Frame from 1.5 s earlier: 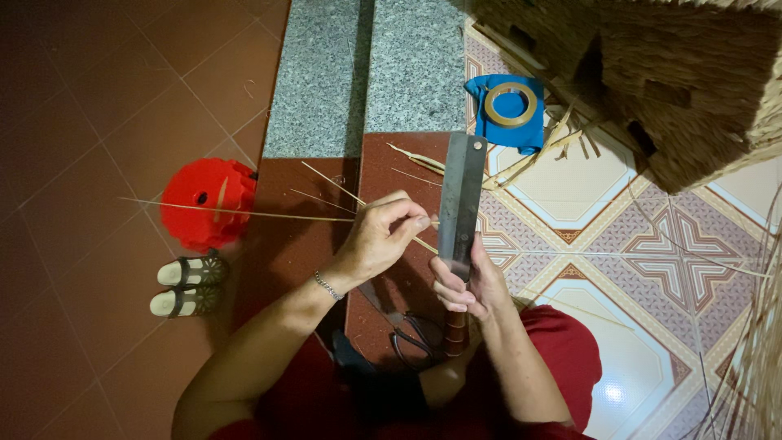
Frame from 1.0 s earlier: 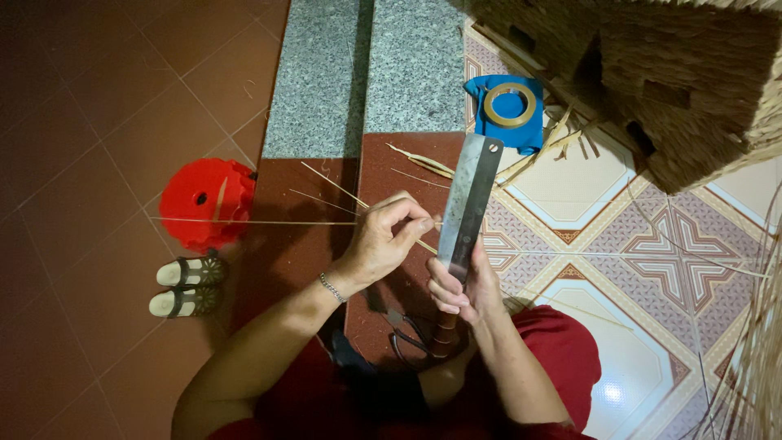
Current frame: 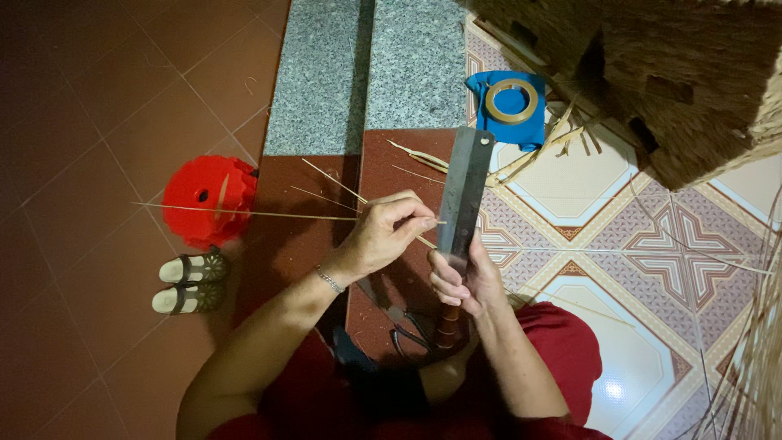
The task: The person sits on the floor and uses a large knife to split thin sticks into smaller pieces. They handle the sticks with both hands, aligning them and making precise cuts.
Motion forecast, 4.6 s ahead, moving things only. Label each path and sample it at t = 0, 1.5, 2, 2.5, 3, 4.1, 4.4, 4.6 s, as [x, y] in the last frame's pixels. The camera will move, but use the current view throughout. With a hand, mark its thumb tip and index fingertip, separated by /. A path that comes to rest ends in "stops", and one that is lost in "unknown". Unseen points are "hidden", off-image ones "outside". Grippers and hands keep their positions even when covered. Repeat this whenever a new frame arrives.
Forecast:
thin bamboo strip: [293, 215] [339, 224] [340, 215] [375, 220] [382, 220] [426, 224] [433, 221] [439, 216]
left hand: [432, 222]/[431, 219] [424, 228]/[426, 228] [411, 221]/[410, 224] [412, 223]/[414, 222] [410, 226]/[409, 228] [417, 226]/[416, 229] [416, 223]/[418, 222] [405, 218]/[406, 221]
right hand: [484, 231]/[437, 233] [479, 234]/[431, 242] [495, 223]/[432, 216] [477, 227]/[429, 229] [476, 230]/[422, 223] [471, 231]/[423, 234] [475, 226]/[431, 240] [492, 223]/[437, 213]

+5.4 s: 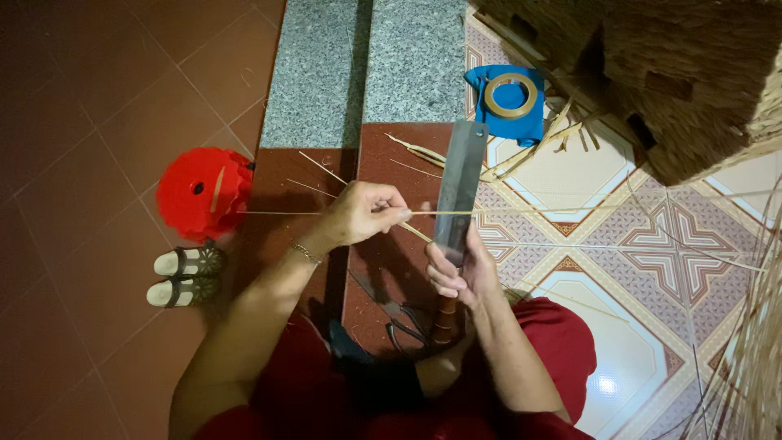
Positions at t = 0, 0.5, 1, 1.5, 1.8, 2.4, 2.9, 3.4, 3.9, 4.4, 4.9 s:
large knife with wooden handle: [455, 222] [434, 230] [445, 224] [433, 231] [449, 221] [429, 233] [450, 224] [441, 228] [434, 232] [439, 225] [413, 383]
thin bamboo strip: [462, 213] [470, 219] [485, 218] [491, 217] [496, 205] [509, 218] [514, 209] [522, 215] [522, 224] [521, 206] [473, 409]
left hand: [409, 214]/[406, 218] [412, 219]/[408, 223] [400, 217]/[400, 219] [411, 219]/[409, 221] [398, 212]/[394, 216] [412, 220]/[406, 225] [395, 216]/[395, 217] [401, 219]/[402, 220] [402, 223]/[402, 224] [405, 219]/[406, 220] [350, 316]/[349, 318]
right hand: [477, 222]/[426, 216] [457, 219]/[435, 270] [468, 221]/[415, 213] [457, 224]/[420, 244] [474, 217]/[424, 209] [454, 223]/[422, 259] [469, 219]/[418, 211] [463, 223]/[418, 217] [458, 224]/[413, 228] [462, 226]/[419, 225] [453, 356]/[410, 383]

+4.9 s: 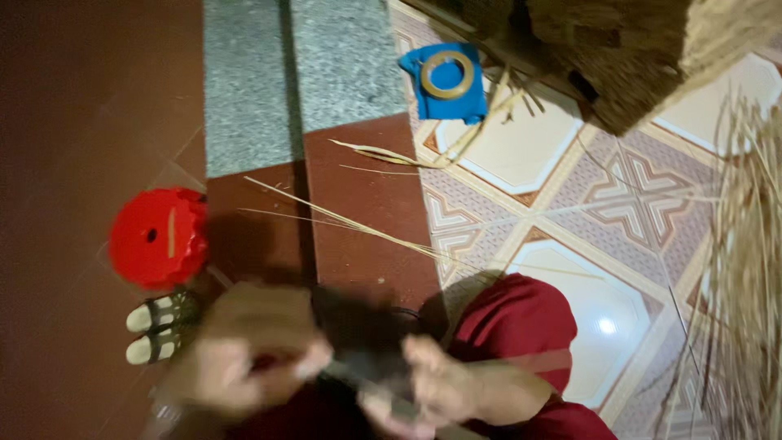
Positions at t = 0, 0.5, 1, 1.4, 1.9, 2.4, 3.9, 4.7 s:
large knife with wooden handle: [397, 403] [423, 354] [448, 305] [430, 238] [448, 201] [456, 190] [426, 222] [371, 238]
thin bamboo strip: [458, 422] [431, 382] [405, 344] [378, 338] [387, 322] [380, 325] [294, 184] [315, 242]
left hand: [307, 359]/[309, 360] [293, 377]/[295, 376] [330, 287]/[325, 291] [312, 272]/[306, 278] [304, 239]/[299, 244] [304, 243]/[307, 243] [293, 191]/[297, 189] [341, 236]/[341, 237]
right hand: [431, 366]/[396, 401] [428, 411]/[372, 418] [464, 312]/[403, 325] [454, 247]/[402, 246] [472, 196]/[427, 195] [478, 185]/[438, 194] [437, 180]/[421, 179] [380, 238]/[371, 222]

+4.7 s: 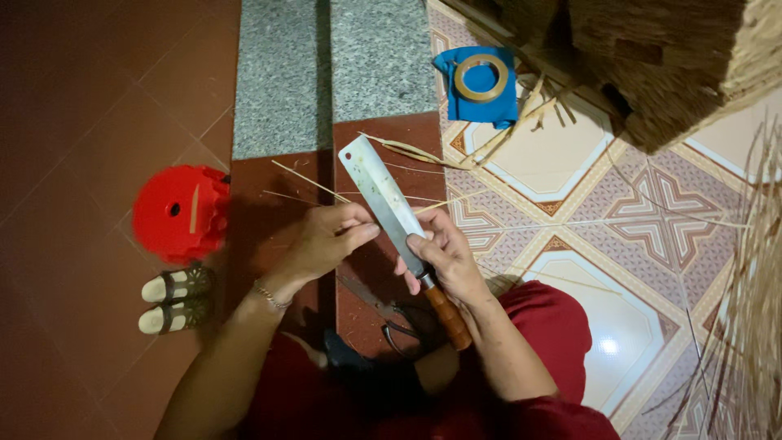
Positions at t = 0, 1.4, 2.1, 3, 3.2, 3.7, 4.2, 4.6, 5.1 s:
large knife with wooden handle: [404, 235] [453, 213] [445, 208] [457, 203] [459, 197] [529, 195] [644, 257] [669, 244] [654, 253]
thin bamboo strip: [348, 233] [284, 230] [284, 233] [249, 241] [237, 245] [272, 213] [365, 198] [485, 162] [474, 168]
thin bamboo strip: [477, 209] [477, 209] [477, 209] [477, 209] [477, 209] [477, 209] [477, 209] [477, 209] [526, 177]
left hand: [373, 230]/[372, 231] [315, 231]/[322, 213] [344, 222]/[347, 220] [323, 216]/[327, 222] [323, 215]/[326, 219] [313, 199]/[315, 196] [402, 195]/[400, 195] [500, 165]/[504, 161] [473, 206]/[482, 199]
right hand: [414, 236]/[405, 219] [458, 213]/[460, 202] [451, 212]/[452, 199] [462, 209]/[460, 162] [462, 207]/[461, 163] [527, 192]/[539, 150] [683, 248]/[675, 231] [696, 245]/[690, 221] [692, 244]/[693, 218]

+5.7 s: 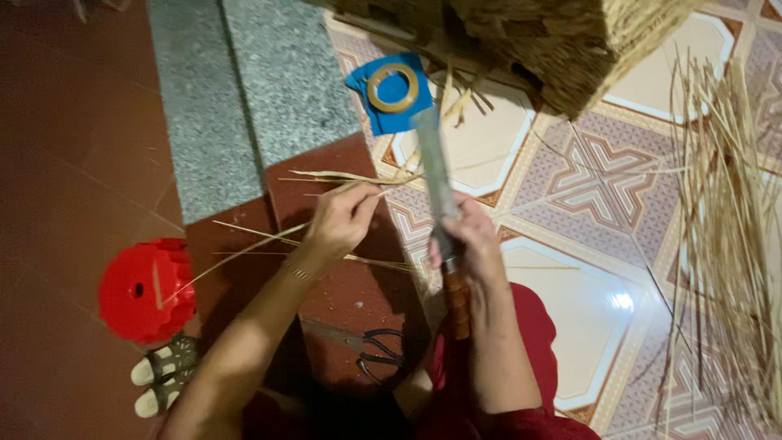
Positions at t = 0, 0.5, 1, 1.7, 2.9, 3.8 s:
large knife with wooden handle: [444, 220] [331, 277] [329, 263] [355, 246] [457, 201] [316, 270]
thin bamboo strip: [330, 215] [196, 332] [127, 344] [155, 338] [174, 294] [151, 329]
left hand: [374, 199]/[379, 192] [299, 279]/[303, 271] [291, 274]/[294, 275] [278, 282]/[281, 284] [230, 266]/[239, 267] [287, 282]/[291, 278]
right hand: [443, 213]/[437, 199] [335, 278]/[330, 260] [331, 266]/[332, 252] [359, 246]/[361, 236] [452, 199]/[446, 192] [324, 271]/[323, 257]

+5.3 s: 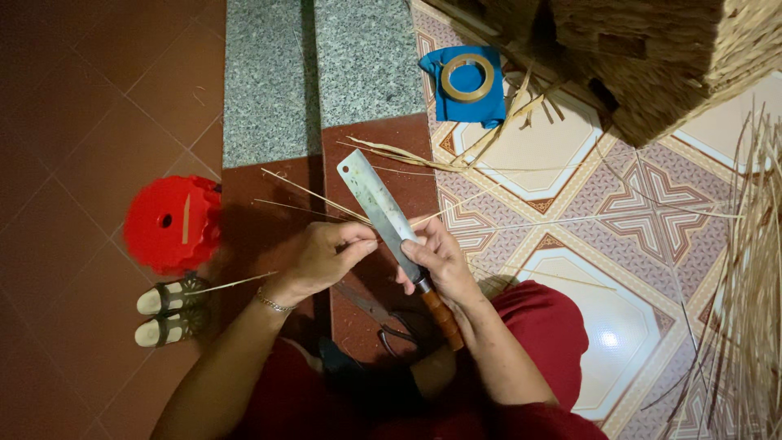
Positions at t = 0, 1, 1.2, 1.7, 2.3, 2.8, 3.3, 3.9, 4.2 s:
large knife with wooden handle: [401, 242] [495, 210] [457, 215] [448, 209] [442, 217] [390, 245] [391, 246] [428, 228] [454, 220]
thin bamboo strip: [342, 247] [301, 235] [285, 237] [233, 171] [249, 114] [512, 143] [511, 175] [461, 200] [293, 249]
left hand: [372, 243]/[375, 240] [326, 226]/[329, 222] [331, 223]/[335, 221] [380, 220]/[379, 200] [328, 190]/[338, 185] [360, 239]/[365, 241] [362, 244]/[367, 239] [339, 251]/[345, 248] [320, 247]/[324, 242]
right hand: [409, 240]/[408, 231] [497, 202]/[491, 181] [461, 211]/[455, 180] [456, 199]/[448, 171] [439, 216]/[427, 173] [395, 246]/[390, 222] [401, 244]/[398, 228] [432, 229]/[434, 216] [456, 218]/[461, 207]

